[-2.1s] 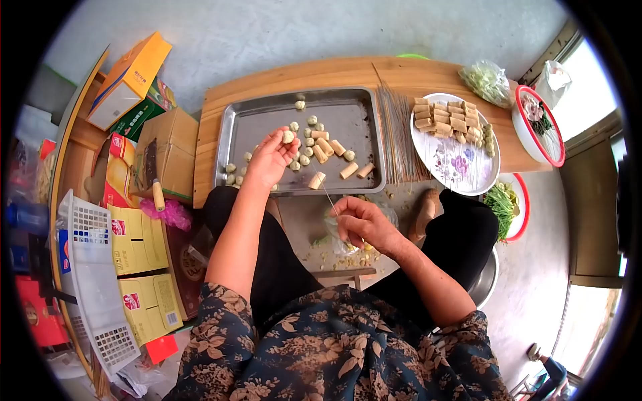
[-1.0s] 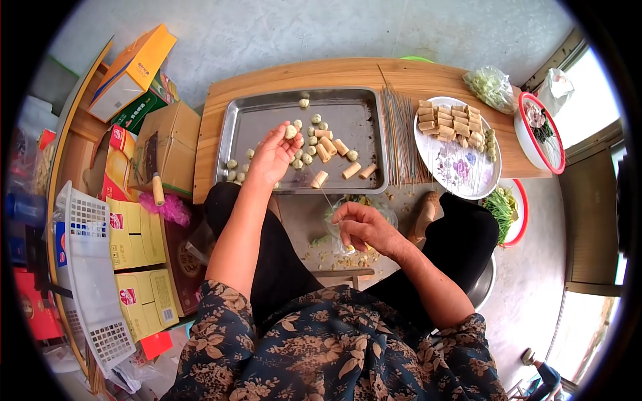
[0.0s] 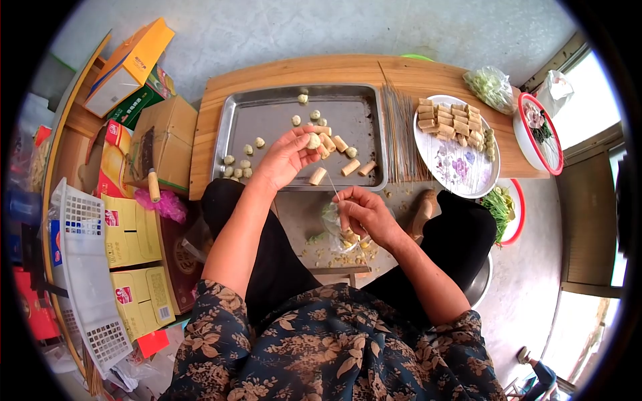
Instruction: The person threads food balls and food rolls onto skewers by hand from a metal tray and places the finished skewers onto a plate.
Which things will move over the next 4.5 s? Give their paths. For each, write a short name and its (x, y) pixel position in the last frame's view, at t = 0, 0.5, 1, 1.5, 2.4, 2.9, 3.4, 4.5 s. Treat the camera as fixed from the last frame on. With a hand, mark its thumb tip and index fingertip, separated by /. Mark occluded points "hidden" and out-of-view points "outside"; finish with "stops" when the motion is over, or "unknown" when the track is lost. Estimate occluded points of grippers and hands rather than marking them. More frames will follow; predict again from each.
thin skewer: (334, 187) (336, 189) (333, 182) (332, 175) (360, 174) (348, 190) (342, 192) (340, 189)
pale green food ball: (313, 141) (308, 133) (313, 138) (319, 142) (356, 160) (344, 177) (336, 180) (336, 178)
left hand: (304, 133)/(312, 130) (302, 131)/(309, 128) (308, 136)/(315, 131) (313, 138)/(322, 135) (303, 152)/(301, 147) (316, 155)/(316, 152) (305, 138)/(312, 139) (312, 141)/(317, 141)
right hand: (343, 205)/(337, 204) (341, 200)/(335, 199) (342, 199)/(336, 198) (342, 195)/(336, 194) (357, 173)/(354, 177) (351, 190)/(348, 194) (345, 195)/(339, 197) (344, 193)/(339, 197)

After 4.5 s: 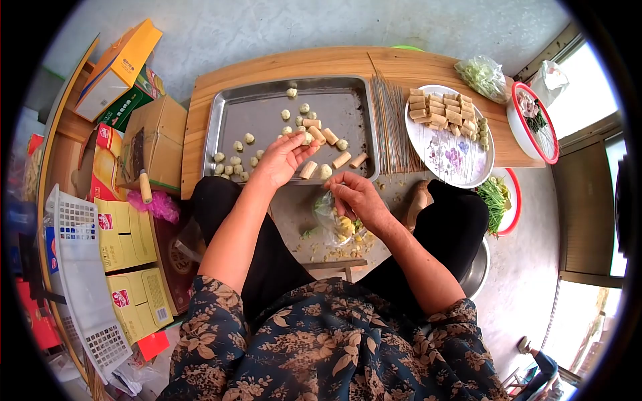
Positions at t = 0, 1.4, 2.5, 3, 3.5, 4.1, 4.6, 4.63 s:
thin skewer: (330, 182) (333, 171) (343, 173) (335, 184) (334, 184) (334, 183) (333, 175) (333, 176)
pale green food ball: (325, 171) (327, 159) (339, 161) (330, 174) (329, 174) (329, 173) (328, 166) (328, 166)
pale green food ball: (307, 137) (324, 147) (333, 150) (323, 165) (322, 163) (322, 163) (322, 156) (322, 156)
pale green food ball: hidden hidden hidden (300, 140) (303, 138) (306, 137) (316, 144) (318, 145)
left hand: (300, 135)/(305, 134) (318, 145)/(325, 142) (297, 162)/(301, 149) (295, 135)/(298, 135) (295, 133)/(299, 136) (298, 134)/(302, 136) (309, 140)/(313, 140) (309, 140)/(314, 141)
right hand: (334, 186)/(329, 190) (334, 172)/(332, 177) (344, 170)/(341, 176) (337, 184)/(336, 191) (336, 184)/(334, 190) (335, 182)/(334, 190) (334, 176)/(331, 182) (334, 175)/(331, 181)

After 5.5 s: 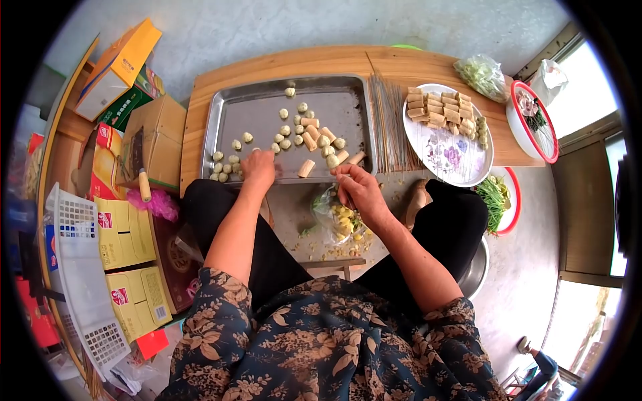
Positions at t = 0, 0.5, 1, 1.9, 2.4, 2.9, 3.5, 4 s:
thin skewer: (338, 172) (325, 180) (325, 180) (325, 171) stops
pale green food ball: (333, 160) (319, 170) (319, 170) (320, 162) (323, 159) (323, 160) (323, 160) (320, 164)
pale green food ball: (328, 151) (312, 161) (312, 160) (314, 151) (317, 148) (317, 149) (316, 150) (312, 153)
pale green food ball: (323, 141) (304, 151) (304, 150) (308, 141) (311, 138) (308, 139) (310, 140) (304, 143)
pale green food ball: (277, 144) (288, 134) (292, 136) (299, 131) (304, 128) (300, 128) (300, 128) (295, 131)
left hand: (269, 165)/(269, 160) (280, 132)/(288, 134) (284, 132)/(291, 135) (304, 137)/(310, 130) (317, 151)/(318, 134) (311, 141)/(319, 135) (302, 134)/(318, 132) (290, 127)/(307, 125)
right hand: (340, 175)/(333, 175) (331, 184)/(323, 185) (330, 183)/(323, 184) (330, 177)/(324, 178) (331, 171)/(326, 174) (329, 173)/(331, 178) (329, 173)/(331, 178) (327, 178)/(328, 182)

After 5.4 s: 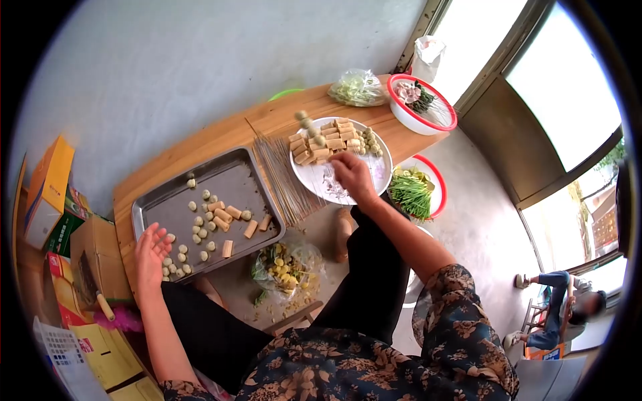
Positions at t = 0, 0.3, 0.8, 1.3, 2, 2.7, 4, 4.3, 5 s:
thin skewer: (326, 149) (374, 146) (375, 150) hidden hidden hidden hidden hidden hidden
pale green food ball: (320, 140) (373, 142) (375, 146) hidden hidden hidden hidden hidden hidden
pale green food ball: (313, 131) (370, 133) (371, 140) hidden hidden hidden hidden hidden hidden
pale green food ball: (307, 123) (367, 125) (369, 134) hidden hidden hidden hidden hidden hidden
pale green food ball: (301, 115) (365, 118) (366, 128) hidden hidden hidden hidden hidden hidden
thin skewer: hidden hidden hidden hidden hidden (275, 184) (238, 190) (254, 207) (236, 256)
pale green food ball: (211, 246) (211, 246) (211, 246) (211, 246) (211, 246) (211, 246) (211, 246) (211, 245) (190, 216)
left hand: (148, 230)/(157, 225) (155, 229)/(164, 223) (163, 229)/(172, 227) (167, 228)/(175, 224) (169, 229)/(177, 225) (176, 227)/(184, 225) (202, 239)/(203, 237) (209, 247)/(207, 239) (182, 218)/(186, 211)
right hand: (332, 162)/(329, 162) (376, 148)/(376, 149) (374, 154)/(376, 155) (343, 151)/(343, 151) (291, 207)/(297, 205) (286, 197)/(288, 200) (259, 216)/(252, 219) (266, 220)/(258, 225) (252, 258)/(244, 262)

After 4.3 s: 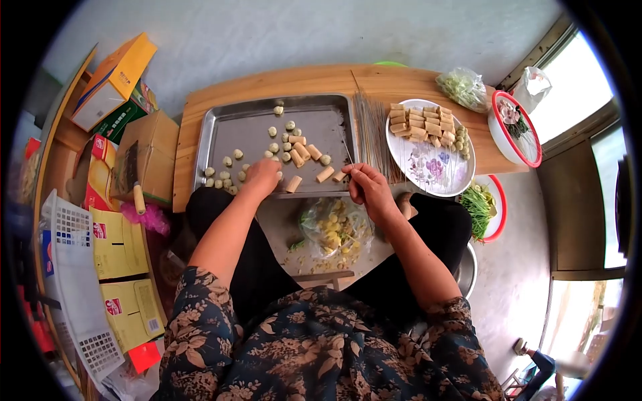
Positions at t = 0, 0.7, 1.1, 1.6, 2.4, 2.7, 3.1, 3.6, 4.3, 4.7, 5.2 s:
thin skewer: (348, 152) (312, 192) (310, 191) (311, 190) (311, 188) (311, 187) (310, 185) (310, 173) (328, 169) (324, 177) (315, 183)
pale green food ball: (279, 175) (272, 138) (277, 138) (281, 138) (283, 139) (283, 140) (287, 142) (297, 148) (322, 157) (317, 165) (309, 173)
pale green food ball: hidden hidden hidden hidden hidden hidden hidden hidden hidden (294, 160) (286, 141)
left hand: (278, 176)/(278, 168) (265, 136)/(272, 132) (268, 136)/(277, 134) (274, 136)/(280, 134) (275, 136)/(282, 133) (273, 135)/(282, 133) (277, 137)/(287, 135) (289, 142)/(298, 140) (284, 165)/(288, 153) (292, 165)/(294, 156) (278, 140)/(284, 137)
right hand: (354, 169)/(344, 172) (328, 201)/(317, 202) (326, 198)/(315, 200) (326, 195)/(315, 198) (327, 194)/(315, 196) (326, 194)/(314, 195) (324, 192)/(314, 194) (323, 186)/(312, 187) (333, 176)/(323, 180) (331, 182)/(321, 185) (323, 191)/(315, 195)

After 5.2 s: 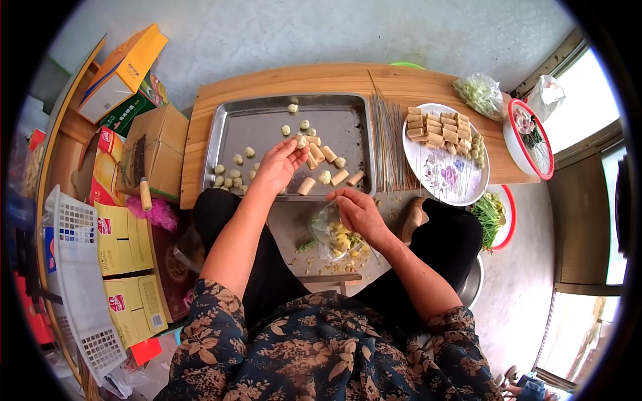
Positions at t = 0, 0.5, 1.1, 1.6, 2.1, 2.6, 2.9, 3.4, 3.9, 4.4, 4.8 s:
pale green food ball: (301, 142) (301, 142) (309, 146) (323, 159) (325, 161) (329, 165) (321, 174) (319, 174) (319, 172) stops
pale green food ball: hidden hidden hidden hidden hidden (293, 176) (295, 148) (298, 146) (299, 146) (308, 154) (315, 158)
left hand: (292, 141)/(299, 138) (292, 140)/(299, 139) (302, 145)/(309, 141) (315, 156)/(322, 153) (309, 156)/(315, 154) (293, 178)/(293, 171) (290, 146)/(294, 150) (290, 144)/(295, 148) (292, 145)/(298, 147) (302, 151)/(309, 150) (308, 157)/(313, 158)

